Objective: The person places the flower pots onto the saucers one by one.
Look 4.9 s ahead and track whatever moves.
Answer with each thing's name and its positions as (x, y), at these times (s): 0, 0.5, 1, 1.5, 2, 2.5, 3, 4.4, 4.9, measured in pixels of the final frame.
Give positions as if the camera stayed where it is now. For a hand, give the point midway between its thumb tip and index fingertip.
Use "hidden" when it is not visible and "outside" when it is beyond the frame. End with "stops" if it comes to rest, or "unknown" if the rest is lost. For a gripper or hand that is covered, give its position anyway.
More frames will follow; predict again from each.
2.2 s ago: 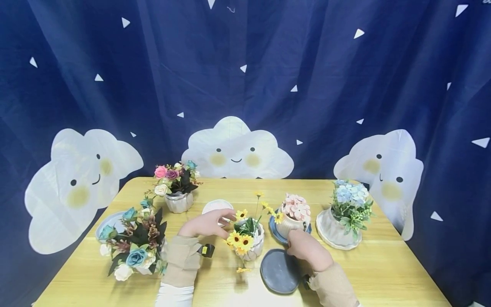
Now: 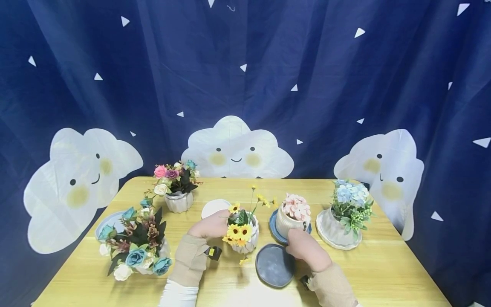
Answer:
white pot with yellow sunflowers: (243, 232) (240, 222) (246, 223) (256, 233) (261, 239) (262, 241) (262, 242) stops
dark gray saucer: (275, 265) (268, 262) (264, 258) stops
left hand: (242, 231) (240, 217) (247, 220) (255, 231) (261, 236) (260, 239) (262, 240) (254, 243) (252, 235)
right hand: (290, 251) (284, 250) (279, 248) stops

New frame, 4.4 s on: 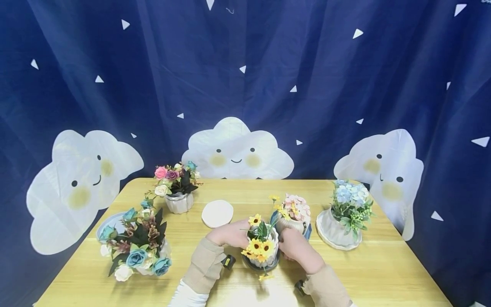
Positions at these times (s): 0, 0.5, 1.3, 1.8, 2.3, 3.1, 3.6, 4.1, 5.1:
left hand: (254, 243) (252, 235) (237, 205) (210, 182) (188, 178) (178, 179) (182, 183) (193, 183) (188, 196)
right hand: (281, 248) (282, 246) (287, 241) (290, 237) (290, 230) (238, 229) (198, 227) (201, 222) (214, 220)

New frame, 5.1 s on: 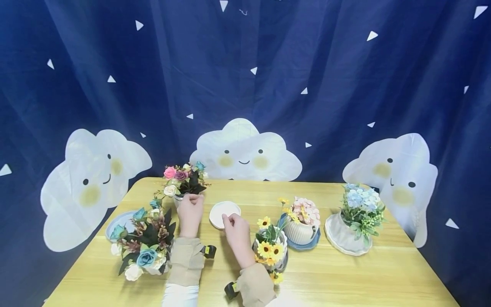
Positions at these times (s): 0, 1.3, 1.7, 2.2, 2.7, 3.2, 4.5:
white pot with pink and purple roses: (187, 190) (187, 191) (187, 191) (186, 191) (187, 191) (186, 191) (202, 180)
left hand: (197, 196) (185, 197) (185, 197) (187, 196) (186, 196) (186, 196) (202, 184)
right hand: (222, 222) (231, 226) stops

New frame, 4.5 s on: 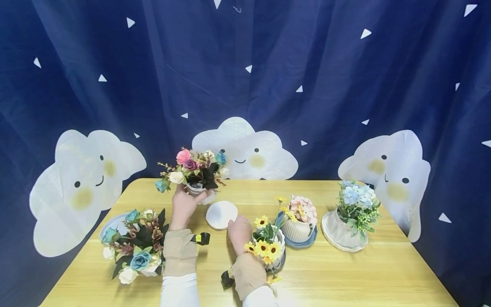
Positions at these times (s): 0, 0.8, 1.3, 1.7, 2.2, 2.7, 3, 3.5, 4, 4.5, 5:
white pot with pink and purple roses: (199, 180) (217, 193) (219, 199) (220, 200) (220, 201) stops
left hand: (198, 184) (215, 198) (217, 203) (217, 204) (218, 205) (218, 205) (222, 206) (222, 210) (212, 213) (209, 210) (198, 195)

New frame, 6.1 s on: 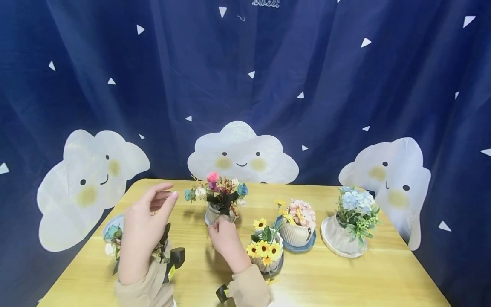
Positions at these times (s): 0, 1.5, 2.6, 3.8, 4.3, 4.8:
white pot with blue and white roses: (157, 251) (157, 251) (157, 251) (135, 249) (134, 249) (137, 247)
light blue saucer: (115, 225) (115, 225) (116, 229) hidden hidden (104, 259)
left hand: (173, 189) (87, 229) (99, 243) unknown
right hand: (211, 228) (202, 233) (186, 243) (163, 247) (148, 247) (150, 245)

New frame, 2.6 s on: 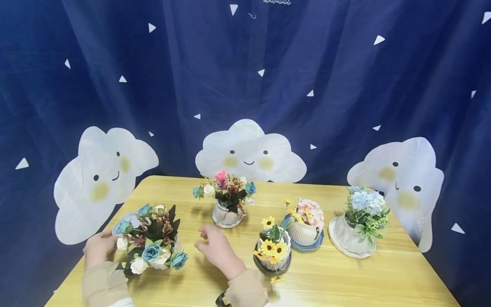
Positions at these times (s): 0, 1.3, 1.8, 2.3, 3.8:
white pot with blue and white roses: (156, 242) (155, 243) (154, 243) (158, 241) (188, 220)
light blue saucer: (127, 224) hidden hidden (116, 253) (152, 239)
right hand: (194, 239) (172, 243) (158, 242) (160, 241) (195, 202)

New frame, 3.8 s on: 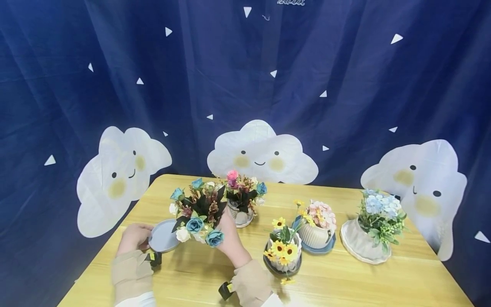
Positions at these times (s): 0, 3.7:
white pot with blue and white roses: (200, 217) (178, 221)
right hand: (207, 201) (180, 218)

